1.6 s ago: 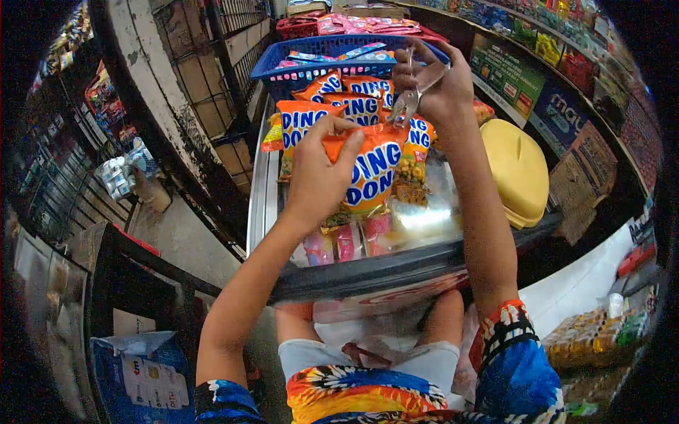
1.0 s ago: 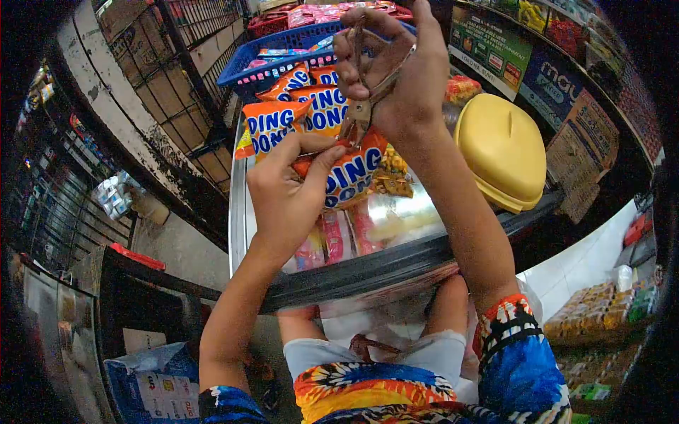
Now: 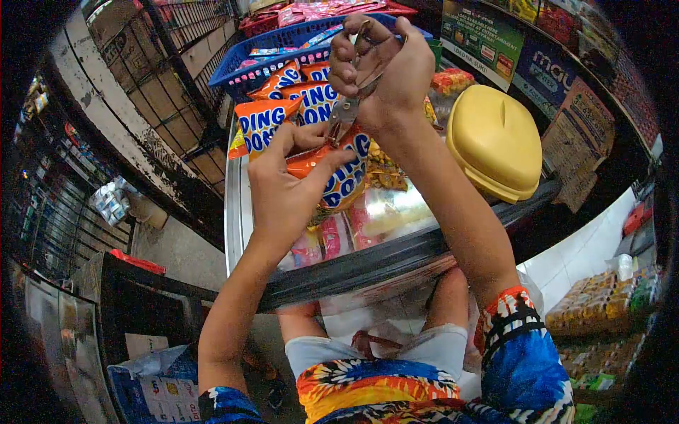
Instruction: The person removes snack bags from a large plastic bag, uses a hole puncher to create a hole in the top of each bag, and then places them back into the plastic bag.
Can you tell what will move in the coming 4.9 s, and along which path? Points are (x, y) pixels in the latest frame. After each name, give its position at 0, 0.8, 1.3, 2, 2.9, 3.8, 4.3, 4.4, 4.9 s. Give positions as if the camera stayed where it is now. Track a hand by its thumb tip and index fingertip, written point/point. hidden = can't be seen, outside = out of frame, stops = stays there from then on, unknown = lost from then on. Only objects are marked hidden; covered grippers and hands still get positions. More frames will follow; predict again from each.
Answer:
orange Ding Dong snack bag: (339, 177) (365, 222) (410, 236) (377, 211) (405, 234) (407, 226) (411, 224) stops
metal hole puncher: (349, 101) (459, 186) (475, 254) (478, 210) (456, 327) (443, 303) stops
left hand: (339, 146)/(325, 143) (416, 226)/(409, 204) (495, 196)/(497, 154) (412, 305)/(398, 283) (414, 289)/(411, 254) (413, 282)/(411, 267) (414, 282)/(414, 268) stops
right hand: (401, 21)/(349, 25) (488, 211)/(470, 173) (460, 248)/(452, 247) (444, 217)/(450, 214) (465, 311)/(455, 302) (424, 310)/(432, 309) stops

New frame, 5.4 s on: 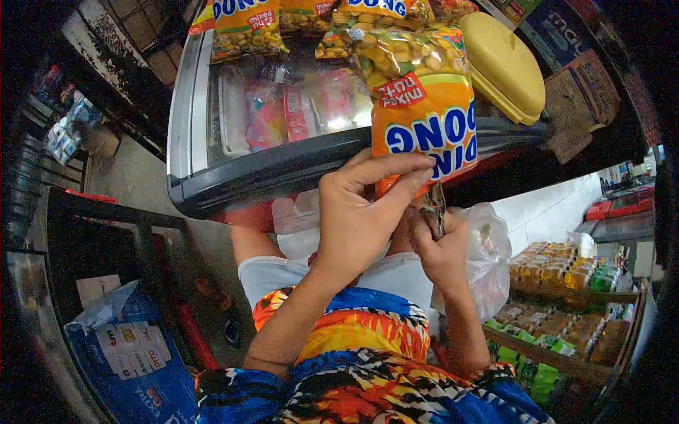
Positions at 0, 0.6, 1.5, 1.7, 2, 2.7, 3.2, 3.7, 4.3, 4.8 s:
orange Ding Dong snack bag: (421, 107) (416, 105) (418, 104) (414, 100) (415, 101) (414, 101) (415, 102) (407, 109) (395, 103) (395, 105)
metal hole puncher: (436, 212) (441, 212) (434, 212) (439, 213) (442, 210) (440, 210) (435, 213) (421, 213) (408, 209) (403, 211)
left hand: (417, 178)/(421, 161) (418, 178)/(420, 161) (415, 177)/(416, 161) (413, 175)/(414, 159) (410, 176)/(413, 162) (411, 175)/(412, 159) (409, 179)/(411, 162) (404, 180)/(405, 165) (426, 203)/(402, 161) (434, 200)/(405, 159)
right hand: (409, 216)/(412, 228) (416, 216)/(427, 220) (402, 217)/(406, 236) (410, 215)/(414, 229) (415, 214)/(414, 230) (412, 214)/(419, 235) (404, 223)/(410, 244) (391, 218)/(397, 245) (385, 214)/(385, 236) (384, 219)/(385, 231)

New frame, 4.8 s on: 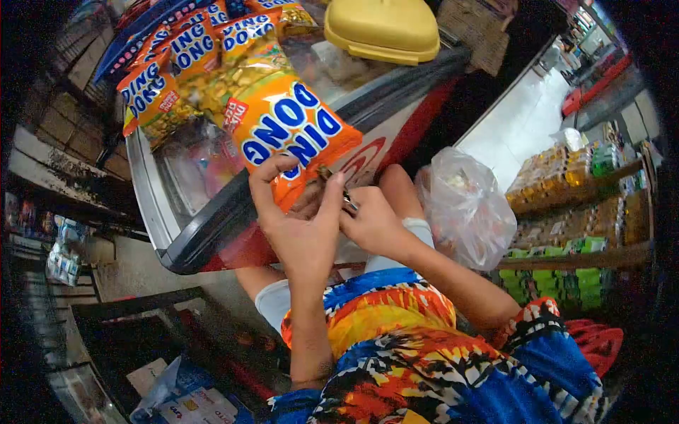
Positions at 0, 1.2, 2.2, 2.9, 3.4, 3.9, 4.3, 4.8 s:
orange Ding Dong snack bag: (278, 119) (259, 126) (250, 128) (248, 129) (252, 132) (248, 133) (248, 130) (256, 127)
metal hole puncher: (341, 195) (348, 189) (341, 178) (342, 191) (347, 187) (343, 184) (341, 182) (337, 186)
left hand: (339, 176)/(294, 158) (293, 172)/(277, 161) (286, 175)/(269, 162) (287, 177)/(269, 166) (292, 183)/(275, 169) (294, 184)/(275, 169) (292, 181)/(274, 167) (294, 185)/(279, 176)
right hand: (325, 209)/(335, 218) (337, 204)/(339, 204) (327, 198)/(329, 194) (323, 212)/(323, 208) (326, 207)/(327, 205) (331, 202)/(336, 209) (326, 204)/(327, 205) (326, 205)/(330, 208)

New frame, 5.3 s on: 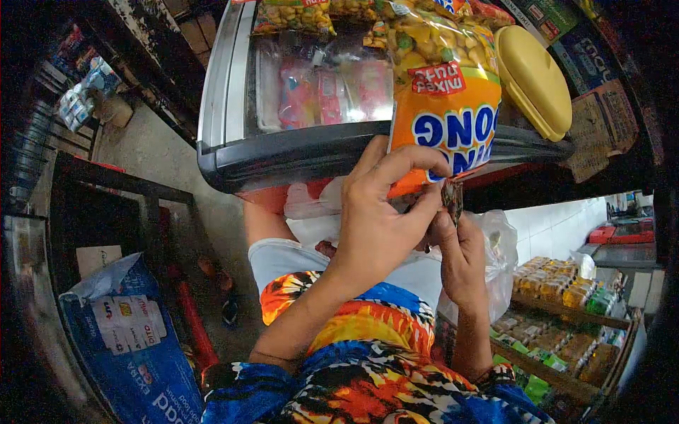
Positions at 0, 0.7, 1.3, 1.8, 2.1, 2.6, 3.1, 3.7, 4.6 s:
orange Ding Dong snack bag: (443, 102) (448, 102) (451, 113) (448, 115) (435, 104) (441, 104) (440, 102) (439, 104) (434, 102)
metal hole puncher: (453, 204) (451, 209) (440, 225) (441, 221) (451, 229) (460, 226) (462, 215) (458, 215) (451, 211)
left hand: (428, 185)/(432, 170) (425, 188)/(432, 173) (440, 197)/(427, 176) (446, 186)/(432, 168) (438, 174)/(423, 155) (444, 176)/(431, 157) (446, 176)/(435, 159) (444, 178)/(434, 162) (434, 187)/(431, 171)
right hand: (437, 214)/(424, 219) (420, 219)/(418, 219) (414, 215)/(418, 223) (425, 227)/(431, 228) (453, 225)/(433, 214) (441, 237)/(436, 223) (450, 226)/(449, 211) (442, 226)/(440, 214) (435, 219)/(431, 205)

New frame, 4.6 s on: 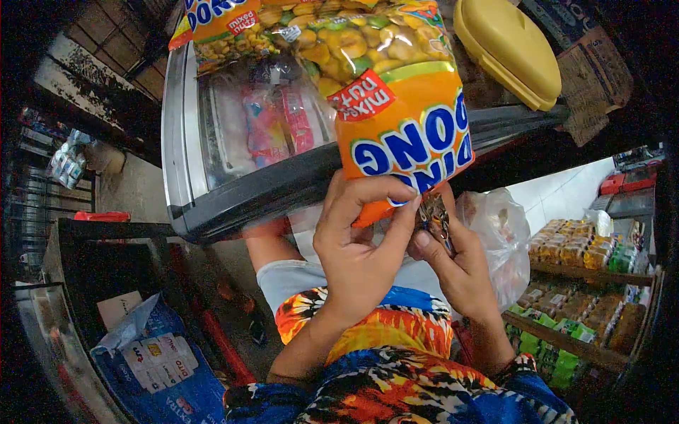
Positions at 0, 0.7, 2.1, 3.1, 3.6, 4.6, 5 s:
orange Ding Dong snack bag: (389, 109) (402, 109) (399, 110) (381, 112) (384, 115) (244, 44) (246, 61)
metal hole puncher: (437, 222) (435, 221) (429, 221) (487, 200) (479, 196) (471, 211) (523, 251)
left hand: (408, 207)/(399, 193) (407, 207)/(407, 192) (408, 203)/(405, 191) (408, 204)/(383, 178) (415, 208)/(393, 182) (271, 85)/(260, 42) (532, 230)/(542, 224)
right hand: (418, 236)/(414, 217) (419, 235)/(416, 219) (402, 231)/(406, 227) (440, 212)/(427, 190) (429, 212)/(425, 194) (450, 230)/(441, 226) (518, 258)/(520, 251)

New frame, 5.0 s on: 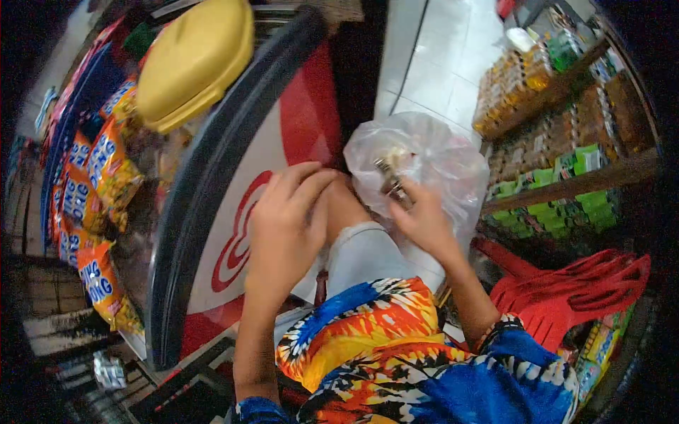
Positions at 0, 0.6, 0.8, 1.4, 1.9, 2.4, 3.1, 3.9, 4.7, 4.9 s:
metal hole puncher: (394, 184) (448, 165) (466, 158) (508, 139) (490, 146) (446, 128) (454, 200) (486, 157) (459, 180) (457, 173)
large translucent plastic bag: (419, 175) (419, 172) (425, 173) (440, 157) (432, 158) (434, 199) (441, 221) (439, 202) (416, 174) (415, 174)
left hand: (323, 194)/(329, 175) (401, 175)/(412, 154) (419, 168)/(427, 153) (431, 130)/(439, 102) (416, 133)/(427, 102) (450, 272)/(456, 270) (454, 309)/(460, 305) (453, 233)/(451, 225) (388, 166)/(392, 152) (422, 170)/(424, 151)
right hand: (391, 199)/(392, 187) (443, 182)/(457, 165) (456, 174)/(468, 160) (498, 147)/(508, 136) (482, 151)/(490, 143) (435, 136)/(451, 137) (443, 208)/(456, 204) (482, 149)/(481, 154) (449, 189)/(448, 185) (447, 185)/(445, 175)

